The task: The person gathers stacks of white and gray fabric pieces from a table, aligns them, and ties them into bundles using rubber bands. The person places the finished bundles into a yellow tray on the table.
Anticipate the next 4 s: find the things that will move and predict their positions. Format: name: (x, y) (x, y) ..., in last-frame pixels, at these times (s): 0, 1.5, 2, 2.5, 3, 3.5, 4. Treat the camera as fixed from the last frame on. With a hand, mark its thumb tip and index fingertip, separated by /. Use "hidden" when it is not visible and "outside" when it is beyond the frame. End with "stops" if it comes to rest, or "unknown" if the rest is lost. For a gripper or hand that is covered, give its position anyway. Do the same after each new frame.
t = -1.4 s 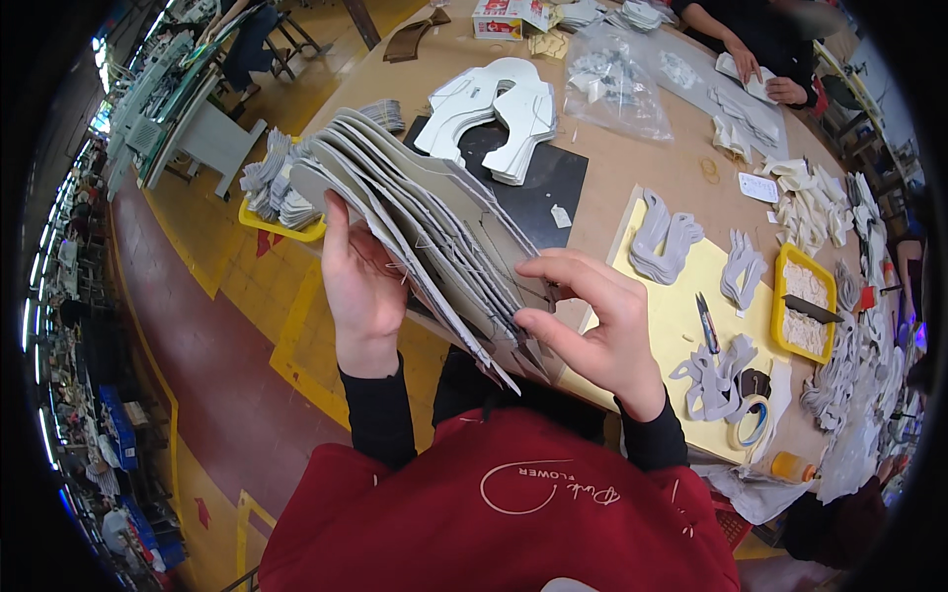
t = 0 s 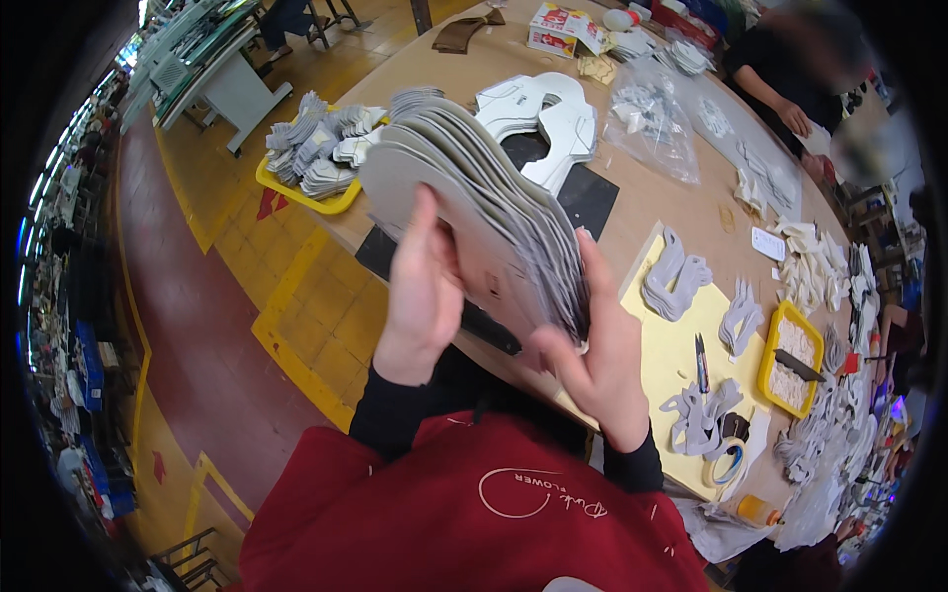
stack of white shoe uppers: (481, 222) (525, 238) (520, 284) (541, 278) stops
banded bundle of white-gray fabric pieces: hidden (393, 154) (393, 154) (407, 160) (390, 183) (407, 224) (395, 255)
left hand: (405, 191)/(467, 175) (461, 338)/(484, 309) (410, 213)/(404, 203) (411, 170)/(395, 142) (391, 182)/(375, 162) (369, 213)/(400, 184) (346, 240)/(381, 213)
right hand: (537, 319)/(577, 239) (651, 339)/(663, 294) (598, 312)/(620, 284) (614, 329)/(629, 307) (613, 330)/(626, 306) (614, 334)/(626, 306) (602, 361)/(597, 357)

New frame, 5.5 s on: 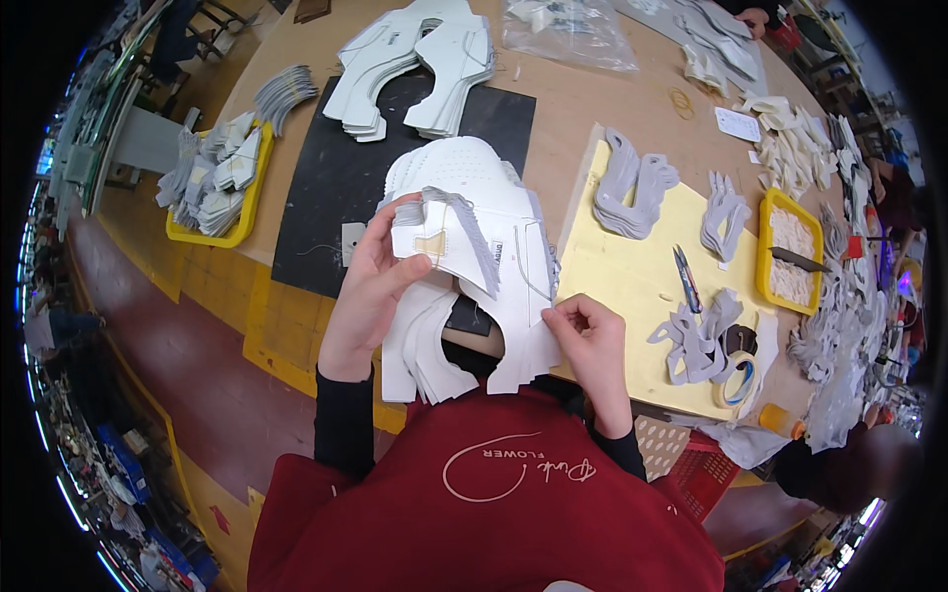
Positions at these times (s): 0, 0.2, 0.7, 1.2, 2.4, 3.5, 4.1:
banded bundle of white-gray fabric pieces: (447, 241) (465, 254) (475, 291) (438, 308) (441, 304) stops
left hand: (434, 262)/(421, 198) (456, 275)/(443, 207) (464, 285)/(475, 222) (416, 292)/(465, 234) (430, 292)/(466, 232) (434, 286)/(466, 232) (443, 298)/(470, 235)
right hand: (551, 313)/(555, 318) (557, 306)/(566, 292) (509, 313)/(512, 244) (508, 358)/(496, 299) (503, 343)/(501, 321) (501, 336)/(497, 319) (493, 337)/(495, 323)

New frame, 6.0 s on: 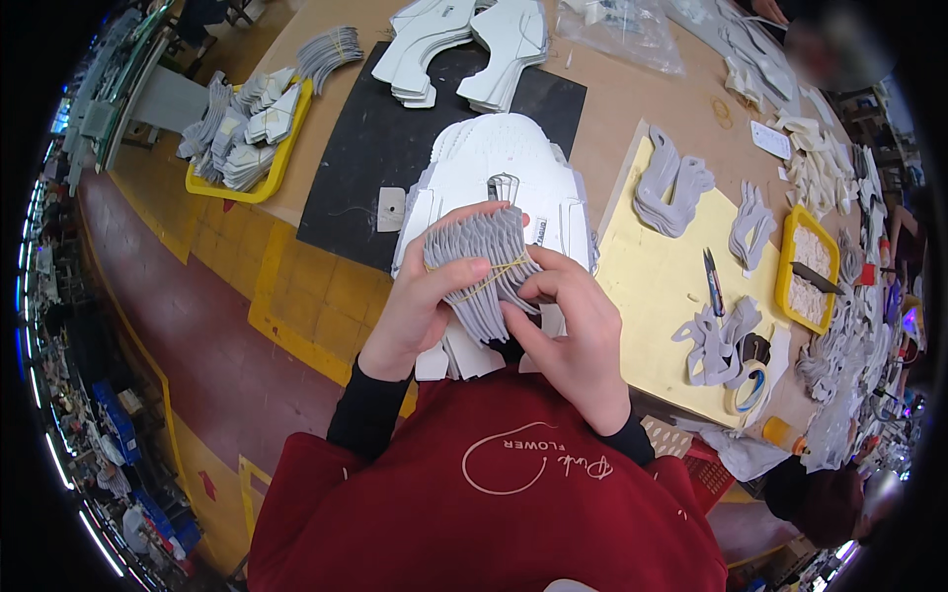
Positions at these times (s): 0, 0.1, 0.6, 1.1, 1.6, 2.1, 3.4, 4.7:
banded bundle of white-gray fabric pieces: (477, 266) (483, 248) (438, 220) (314, 137) (312, 137) (306, 146) stops
small stack of white-gray fabric pieces: hidden hidden (509, 267) (590, 278) (580, 280) (517, 239) (573, 276) (593, 324)
left hand: (487, 267)/(499, 200) (506, 266)/(472, 175) (451, 232)/(443, 162) (319, 145)/(302, 100) (315, 150)/(299, 121) (505, 234)/(515, 193) (540, 305)/(555, 243) (610, 357)/(612, 290)
right hand: (518, 303)/(529, 284) (525, 282)/(541, 256) (548, 294)/(536, 255) (596, 308)/(610, 273) (589, 310)/(606, 274) (534, 296)/(531, 269) (572, 297)/(590, 262) (610, 329)/(631, 302)

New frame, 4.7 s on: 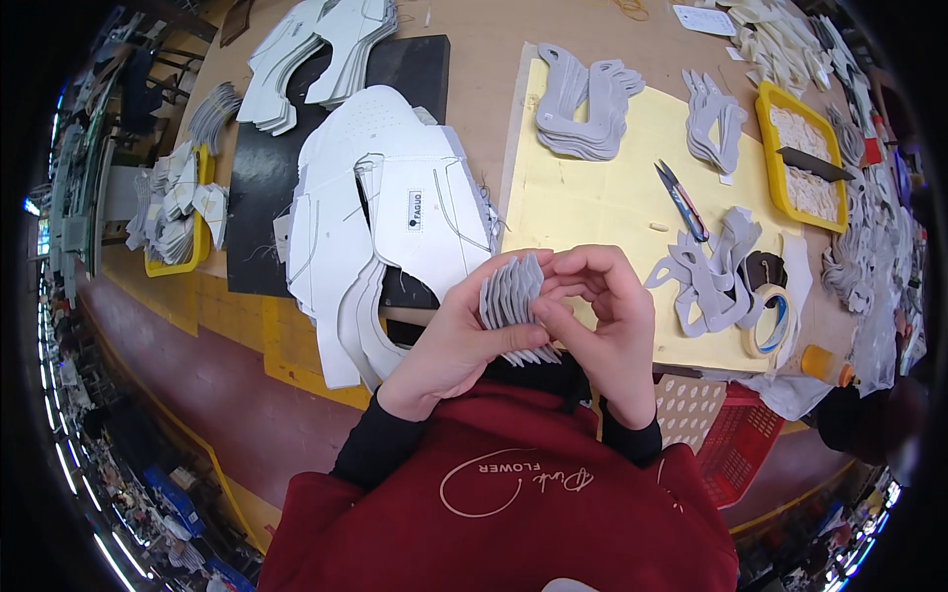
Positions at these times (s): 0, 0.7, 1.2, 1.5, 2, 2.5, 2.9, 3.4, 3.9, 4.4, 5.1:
small stack of white-gray fabric pieces: (515, 303) (511, 297) (519, 300) (511, 298) (374, 291) (386, 304) (618, 195) (408, 159) (420, 151) stops
left hand: (545, 341)/(539, 254) (543, 344)/(534, 249) (547, 349)/(545, 250) (544, 333)/(536, 241) (415, 317)/(386, 276) (412, 356)/(378, 252) (301, 254)/(288, 227) (318, 280)/(311, 283) (322, 282)/(315, 269) (189, 239)/(181, 232) (173, 170)/(157, 161)
right hand: (540, 304)/(555, 263) (543, 292)/(539, 268) (532, 303)/(540, 279) (510, 319)/(527, 286) (470, 320)/(473, 251) (454, 326)/(449, 265) (644, 219)/(648, 190) (477, 171)/(487, 132) (483, 159)/(490, 112) (550, 140)/(545, 110) (547, 192)/(543, 173)

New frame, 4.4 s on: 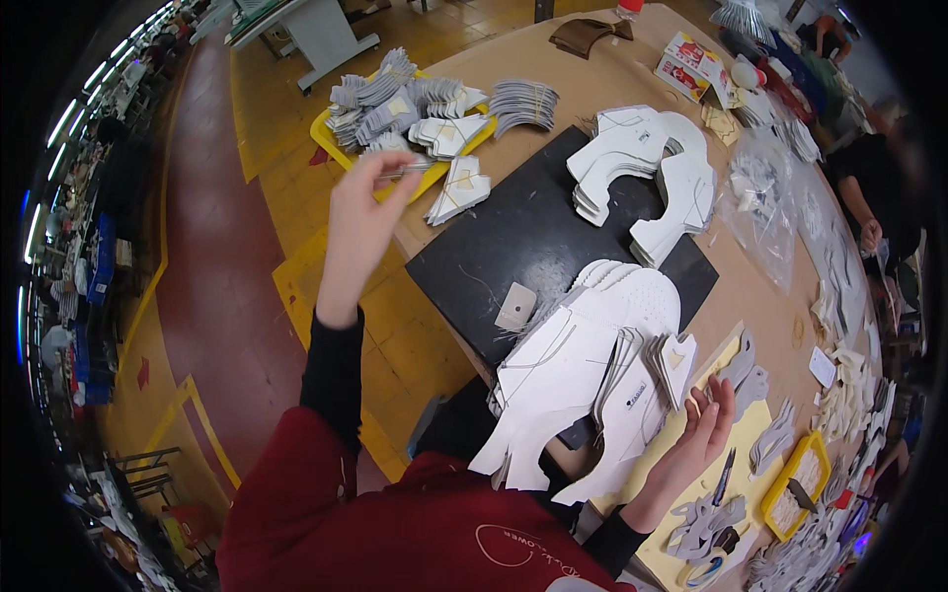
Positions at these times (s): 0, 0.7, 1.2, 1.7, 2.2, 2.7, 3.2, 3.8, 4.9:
banded bundle of white fabric pieces: (450, 98) (453, 96) (451, 78) (451, 96) stops
banded bundle of gray fabric pieces: (388, 149) (388, 149) (388, 149) (388, 149) (388, 149) (389, 161) (387, 164) (409, 180) (597, 431)
left hand: (416, 180)/(410, 160) (447, 96)/(439, 67) (442, 85)/(446, 65) (392, 99)/(377, 95) (384, 167)/(360, 157) (390, 162)/(370, 152) (382, 174)/(361, 150) (388, 162)/(392, 132) (511, 308)/(601, 305)
right hand: (714, 404)/(722, 379) (674, 419)/(680, 404) (664, 419)/(673, 404) (665, 420)/(674, 402) (665, 417)/(674, 401) (666, 417)/(673, 401) (665, 416)/(670, 402) (666, 417)/(669, 402) (639, 459)/(676, 430)

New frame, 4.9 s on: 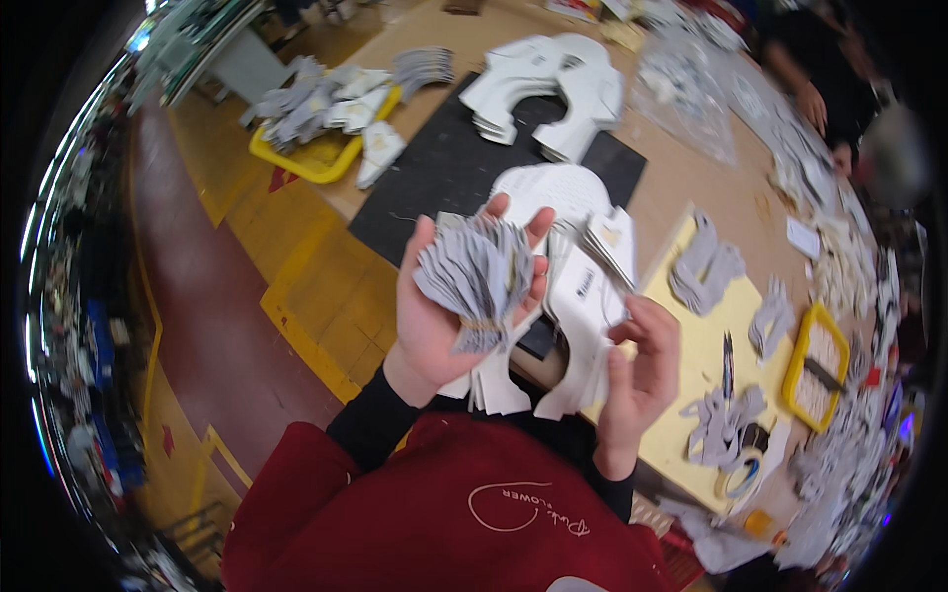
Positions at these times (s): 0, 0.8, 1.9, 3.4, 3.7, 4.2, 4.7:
banded bundle of gray fabric pieces: (477, 274) (622, 371) (621, 379) (620, 390) (614, 402) (641, 422) (325, 147)
left hand: (413, 218)/(494, 194) (618, 391)/(621, 335) (614, 406)/(628, 359) (616, 425)/(637, 375) (612, 434)/(642, 383) (639, 427)/(666, 389) (356, 162)/(332, 132)
right hand: (600, 346)/(630, 305) (655, 401)/(676, 367) (653, 396)/(663, 370) (631, 402)/(650, 385) (631, 401)/(650, 382) (635, 426)/(672, 445) (714, 420)/(738, 418)

